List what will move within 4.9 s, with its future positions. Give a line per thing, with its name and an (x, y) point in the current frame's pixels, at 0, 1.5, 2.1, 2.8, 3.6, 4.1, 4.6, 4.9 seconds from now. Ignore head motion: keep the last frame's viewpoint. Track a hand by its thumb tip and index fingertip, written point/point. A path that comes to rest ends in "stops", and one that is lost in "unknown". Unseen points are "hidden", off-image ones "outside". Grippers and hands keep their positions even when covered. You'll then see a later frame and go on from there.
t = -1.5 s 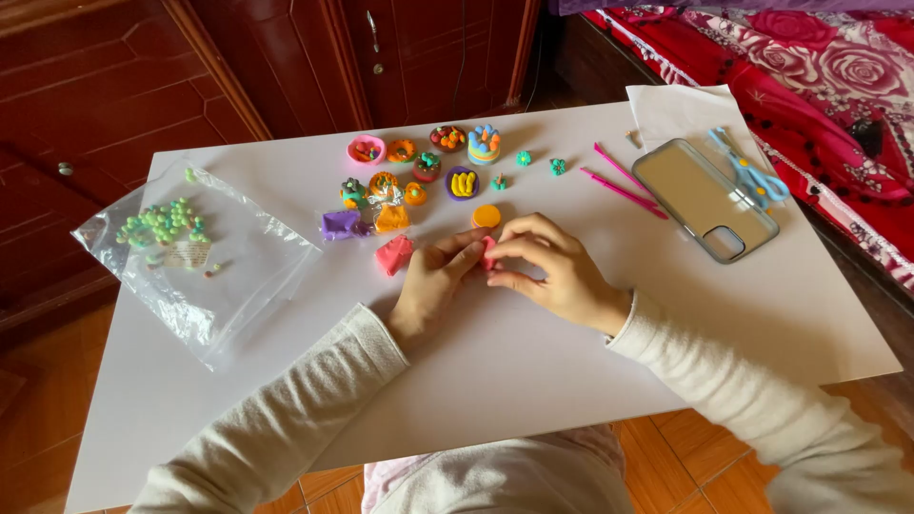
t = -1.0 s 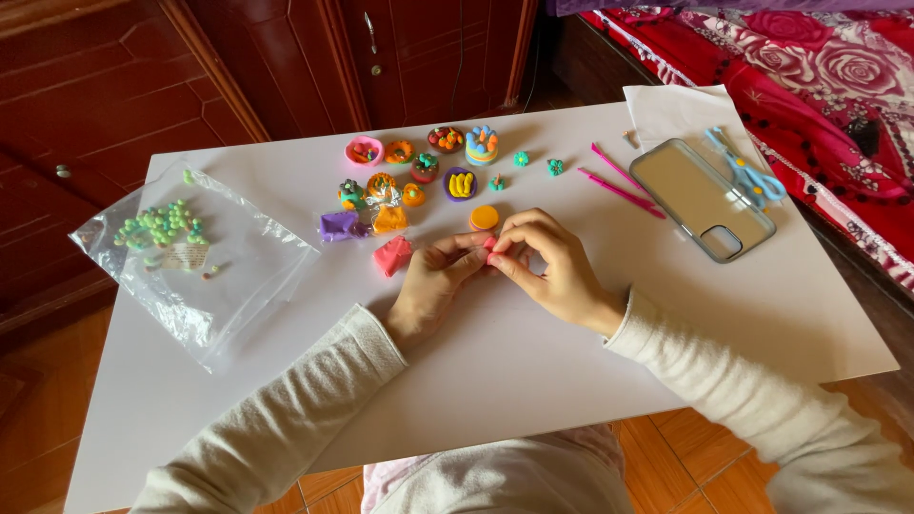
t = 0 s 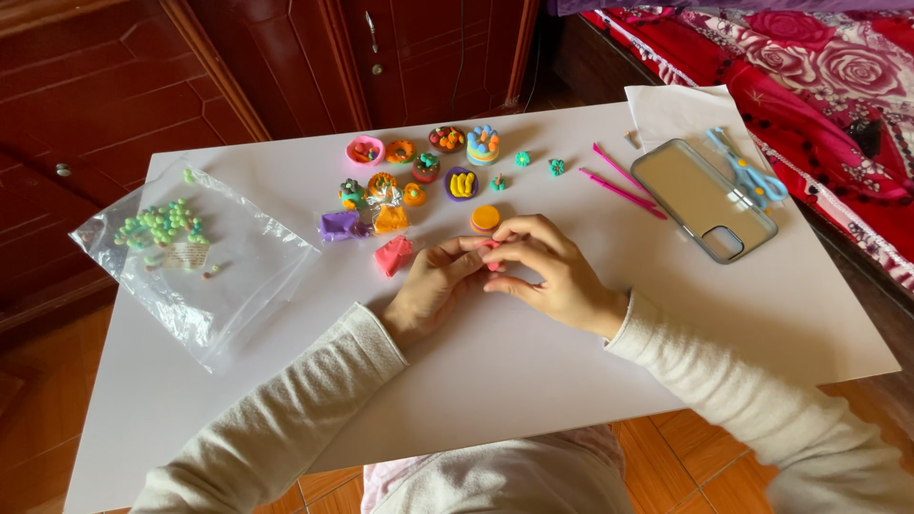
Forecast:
right hand: (487, 280)/(486, 252) (511, 240)/(501, 233) (495, 261)/(490, 238) (504, 250)/(502, 246) (500, 251)/(495, 233) (501, 254)/(487, 240) (499, 253)/(497, 246) (500, 249)/(495, 243)

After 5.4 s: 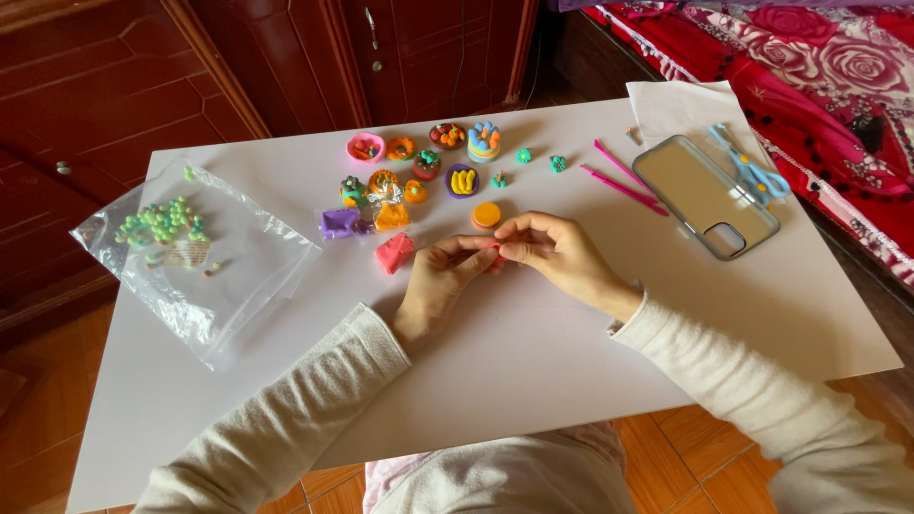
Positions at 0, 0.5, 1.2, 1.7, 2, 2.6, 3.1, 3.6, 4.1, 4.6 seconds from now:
left hand: (502, 251)/(498, 242) (510, 263)/(507, 243) (500, 252)/(500, 245) (494, 254)/(501, 251) (503, 255)/(502, 245) (501, 253)/(502, 255) (499, 251)/(505, 248) (490, 240)/(495, 246) (491, 247)/(503, 251) (496, 249)/(503, 261)
right hand: (500, 247)/(497, 237) (503, 245)/(503, 245) (502, 248)/(496, 244) (493, 256)/(497, 244) (497, 251)/(498, 240) (501, 254)/(491, 243) (501, 246)/(498, 233) (490, 262)/(488, 228) (502, 242)/(494, 234) (502, 245)/(492, 243)

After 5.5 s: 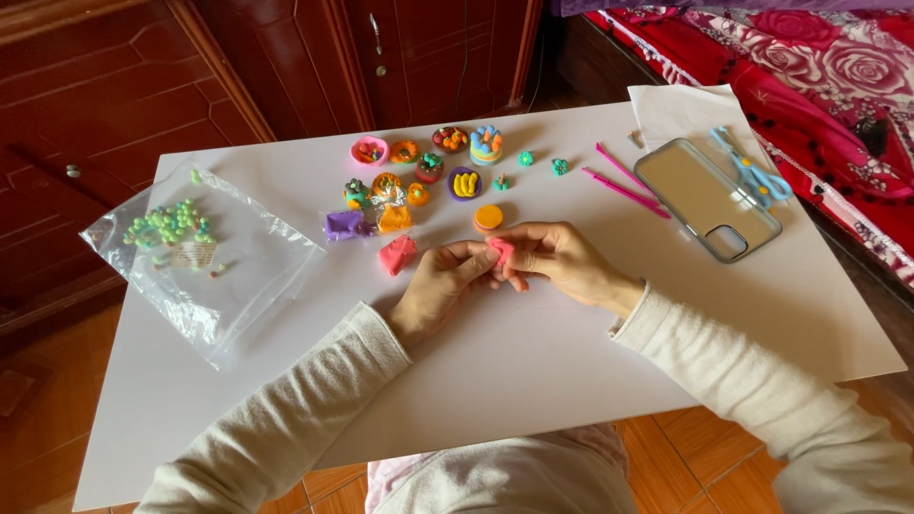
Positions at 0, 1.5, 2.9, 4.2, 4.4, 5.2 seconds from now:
small pink clay lump: (500, 253) (501, 253) (496, 254) (500, 254) (502, 245) (489, 281)
left hand: (501, 250)/(505, 258) (495, 248)/(502, 255) (495, 249)/(497, 248) (497, 246)/(502, 242) (498, 251)/(504, 244) (457, 224)/(497, 238)
right hand: (507, 255)/(490, 236) (505, 258)/(500, 243) (500, 256)/(489, 241) (489, 269)/(489, 233) (499, 257)/(496, 231) (485, 274)/(484, 266)

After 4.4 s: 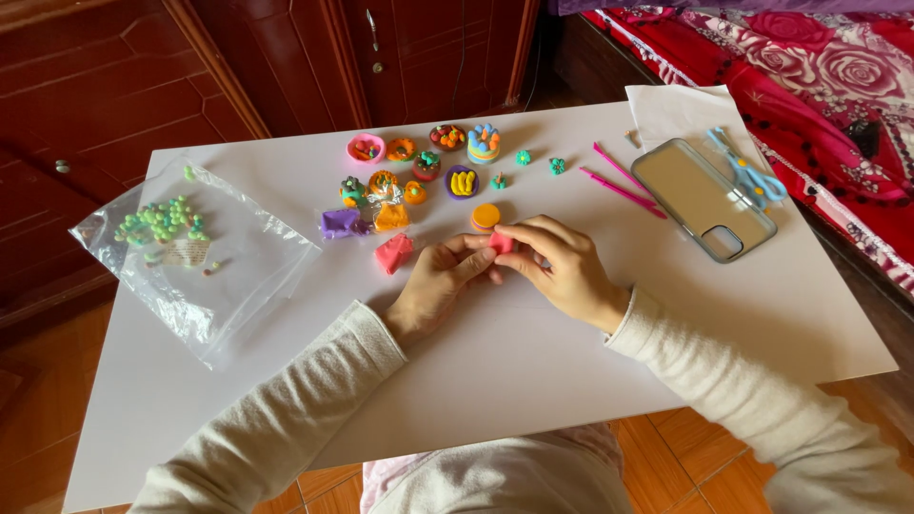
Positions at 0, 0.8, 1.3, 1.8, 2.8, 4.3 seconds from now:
small pink clay lump: (501, 244) (488, 280) hidden hidden hidden (562, 200)
left hand: (497, 250)/(503, 243) (456, 222)/(496, 237) (472, 228)/(527, 231) (446, 217)/(521, 231) (509, 259)/(554, 296) (517, 266)/(553, 296)
right hand: (499, 255)/(496, 229) (485, 273)/(484, 265) (412, 320)/(390, 257) (422, 250)/(405, 209) (532, 199)/(536, 145) (546, 209)/(549, 185)

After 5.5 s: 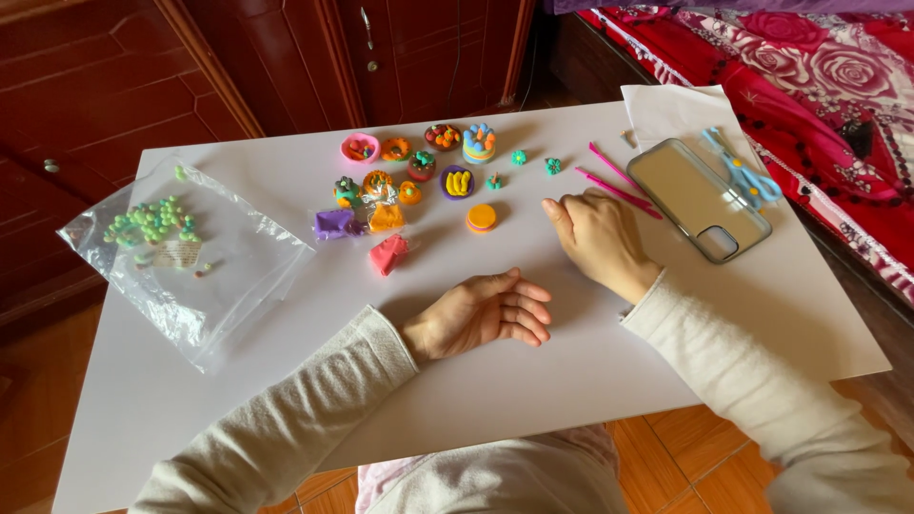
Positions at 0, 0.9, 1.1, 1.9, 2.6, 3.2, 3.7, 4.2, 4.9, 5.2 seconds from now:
right hand: (546, 207)/(571, 223) (541, 207)/(532, 162) (536, 213)/(531, 160) (507, 254)/(521, 192) (537, 204)/(556, 151) (507, 184)/(525, 141) (554, 219)/(552, 156) (521, 229)/(547, 173) (496, 214)/(493, 157) (499, 248)/(498, 187)

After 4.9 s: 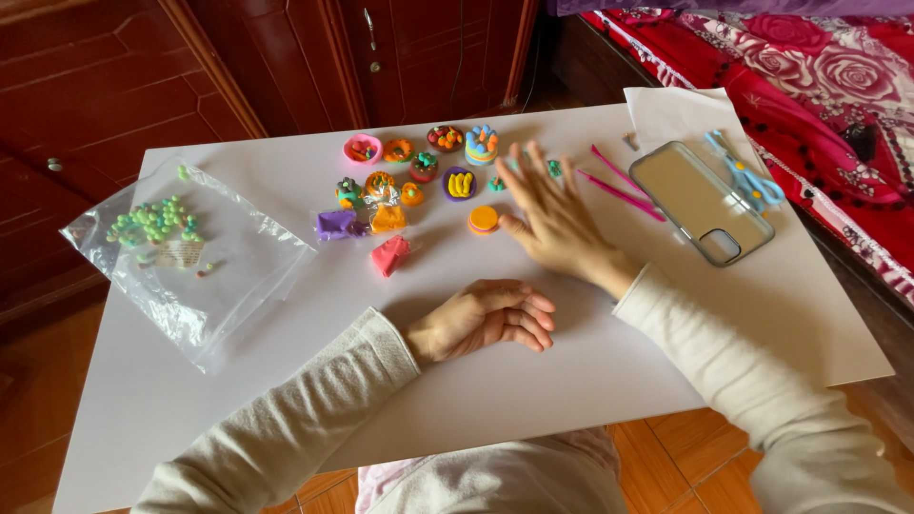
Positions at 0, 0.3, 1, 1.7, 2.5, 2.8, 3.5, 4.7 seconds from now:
small green clay ornament: (554, 168) (554, 168) (544, 165) (535, 161) hidden hidden hidden hidden
left hand: (529, 290)/(553, 306) (529, 291)/(555, 307) (529, 292)/(553, 308) (529, 291)/(553, 306) (519, 311)/(541, 321) stops
right hand: (498, 216)/(496, 160) (501, 251)/(500, 190) (513, 206)/(516, 150) (536, 206)/(546, 157) (520, 227)/(527, 170) (527, 205)/(527, 166) (501, 237)/(491, 187) (543, 191)/(558, 147)

